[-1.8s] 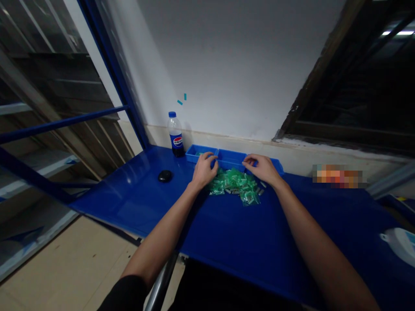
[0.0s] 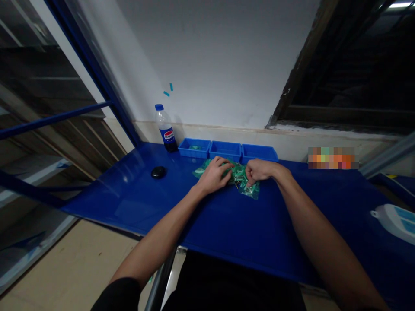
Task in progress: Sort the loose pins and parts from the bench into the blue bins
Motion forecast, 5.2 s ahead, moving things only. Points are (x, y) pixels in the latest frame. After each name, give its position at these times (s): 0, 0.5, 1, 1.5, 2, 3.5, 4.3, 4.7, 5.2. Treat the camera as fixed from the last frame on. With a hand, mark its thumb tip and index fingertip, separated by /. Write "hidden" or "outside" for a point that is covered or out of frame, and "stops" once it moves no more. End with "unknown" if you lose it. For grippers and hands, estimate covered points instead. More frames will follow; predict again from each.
small bag of green parts: (250, 190) (242, 176) (209, 146) hidden hidden hidden hidden hidden hidden
small bag of green parts: hidden hidden hidden hidden hidden (246, 171) (236, 165) (220, 153) hidden
left hand: (232, 171)/(236, 168) (239, 169)/(234, 173) (209, 147)/(206, 150) (211, 151)/(212, 151) (221, 155)/(221, 157) (213, 150)/(216, 152) (235, 164)/(228, 173) (218, 150)/(216, 159) (212, 151)/(214, 155)
right hand: (249, 187)/(252, 183) (237, 170)/(244, 165) (242, 177)/(239, 165) (243, 179)/(239, 167) (242, 167)/(244, 165) (248, 172)/(247, 168) (235, 161)/(234, 158) (237, 167)/(234, 160) (238, 177)/(231, 163)

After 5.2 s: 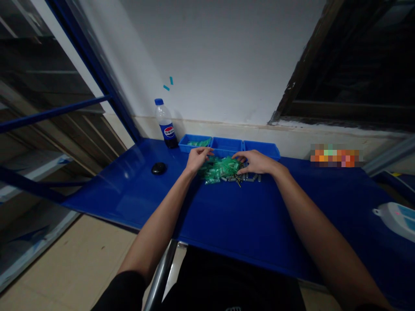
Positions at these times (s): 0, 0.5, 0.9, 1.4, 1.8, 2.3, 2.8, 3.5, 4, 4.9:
small bag of green parts: (230, 165) (229, 164) (229, 163) (227, 155) (217, 151) hidden hidden hidden hidden hidden
small bag of green parts: hidden hidden hidden hidden (235, 185) (234, 186) (234, 183) (226, 160) hidden hidden
small bag of green parts: hidden hidden hidden hidden hidden hidden hidden hidden (235, 164) (232, 151)
left hand: (212, 147)/(214, 151) (225, 161)/(224, 159) (227, 164)/(227, 157) (225, 156)/(221, 159) (217, 146)/(209, 158) (211, 144)/(213, 147) (217, 147)/(217, 152) (227, 155)/(219, 165) (210, 142)/(212, 146) (221, 150)/(220, 150)
right hand: (238, 173)/(231, 159) (239, 169)/(237, 166) (237, 169)/(237, 165) (232, 156)/(237, 153) (234, 173)/(237, 164) (235, 191)/(238, 180) (235, 187)/(241, 178) (230, 155)/(230, 155) (233, 169)/(232, 161) (235, 153)/(233, 151)

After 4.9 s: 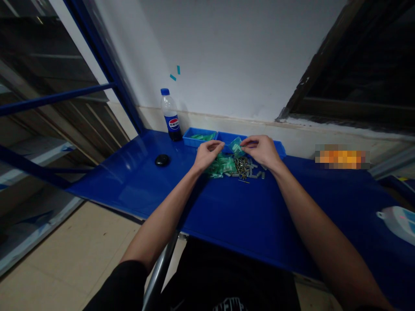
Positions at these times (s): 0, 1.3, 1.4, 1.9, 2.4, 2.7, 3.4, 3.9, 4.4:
small bag of green parts: hidden (228, 164) (229, 164) (231, 156) (234, 147) (221, 137) hidden hidden hidden
small bag of green parts: hidden hidden hidden hidden hidden hidden (227, 164) (228, 164) (227, 153)
left hand: (227, 145)/(225, 145) (214, 135)/(219, 141) (216, 135)/(221, 143) (221, 138)/(223, 146) (234, 151)/(227, 160) (222, 139)/(220, 149) (219, 143)/(222, 145) (220, 143)/(222, 147) (224, 143)/(225, 146)
right hand: (241, 149)/(239, 147) (230, 172)/(225, 161) (231, 171)/(226, 162) (237, 158)/(235, 153) (237, 147)/(239, 137) (234, 151)/(233, 148) (234, 165)/(224, 160) (235, 163)/(226, 161) (236, 152)/(229, 150)

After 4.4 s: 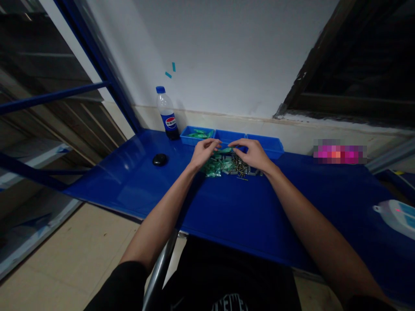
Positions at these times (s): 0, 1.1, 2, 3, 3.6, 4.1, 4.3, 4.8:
small bag of green parts: (224, 151) (208, 133) (178, 151) (178, 151) (196, 151) (214, 151) (220, 155) (214, 149)
small bag of green parts: hidden hidden (231, 154) (206, 138) hidden hidden hidden hidden
left hand: (221, 140)/(222, 144) (209, 132)/(210, 139) (214, 142)/(216, 143) (210, 134)/(211, 140) (190, 155)/(193, 146) (210, 145)/(213, 137) (220, 148)/(220, 139) (214, 143)/(209, 152)
right hand: (234, 150)/(226, 147) (231, 147)/(229, 145) (227, 156)/(223, 152) (235, 139)/(235, 140) (232, 142)/(233, 142) (226, 148)/(226, 142) (223, 152)/(224, 148) (219, 142)/(222, 139)

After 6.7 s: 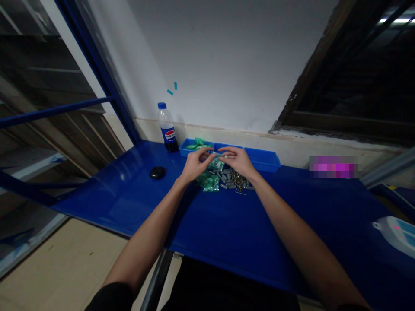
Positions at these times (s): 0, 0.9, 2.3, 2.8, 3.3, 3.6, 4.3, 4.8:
small bag of green parts: (217, 163) (197, 146) hidden hidden hidden hidden hidden hidden
small bag of green parts: hidden (212, 166) (217, 160) (201, 148) (197, 147) (197, 147) (196, 146) hidden
left hand: (216, 156)/(215, 150) (192, 154)/(199, 151) (214, 157)/(215, 154) (201, 150)/(205, 149) (195, 154)/(200, 149) (203, 154)/(204, 152) (202, 153)/(202, 151) (204, 175)/(209, 166)
right hand: (218, 158)/(217, 152) (222, 150)/(222, 151) (218, 159)/(218, 152) (221, 154)/(222, 152) (221, 154)/(221, 154) stops

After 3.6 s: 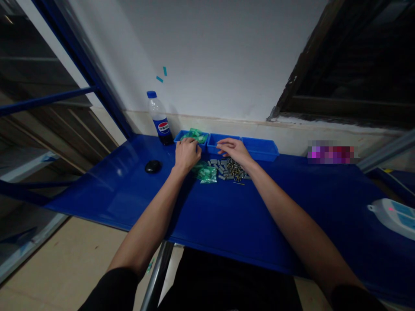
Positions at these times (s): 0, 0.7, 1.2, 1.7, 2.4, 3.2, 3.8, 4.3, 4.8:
small bag of green parts: (198, 168) (198, 168) (200, 170) (200, 157) (197, 141) (191, 138) hidden hidden hidden
small bag of green parts: hidden hidden hidden (206, 174) (206, 174) (206, 174) (208, 172) (200, 158) (211, 153)
left hand: (199, 146)/(200, 143) (198, 145)/(198, 143) (201, 168)/(206, 158) (202, 159)/(202, 149) (198, 145)/(198, 142) (193, 149)/(200, 141) (208, 176)/(209, 163) (206, 156)/(202, 149) (212, 155)/(208, 150)
right hand: (217, 146)/(217, 145) (216, 148)/(215, 146) (216, 148)/(215, 147) (213, 150)/(213, 148) (217, 147)/(216, 145) (217, 146)/(216, 145) (217, 146)/(216, 145) (215, 148)/(214, 147) (211, 158)/(212, 156)

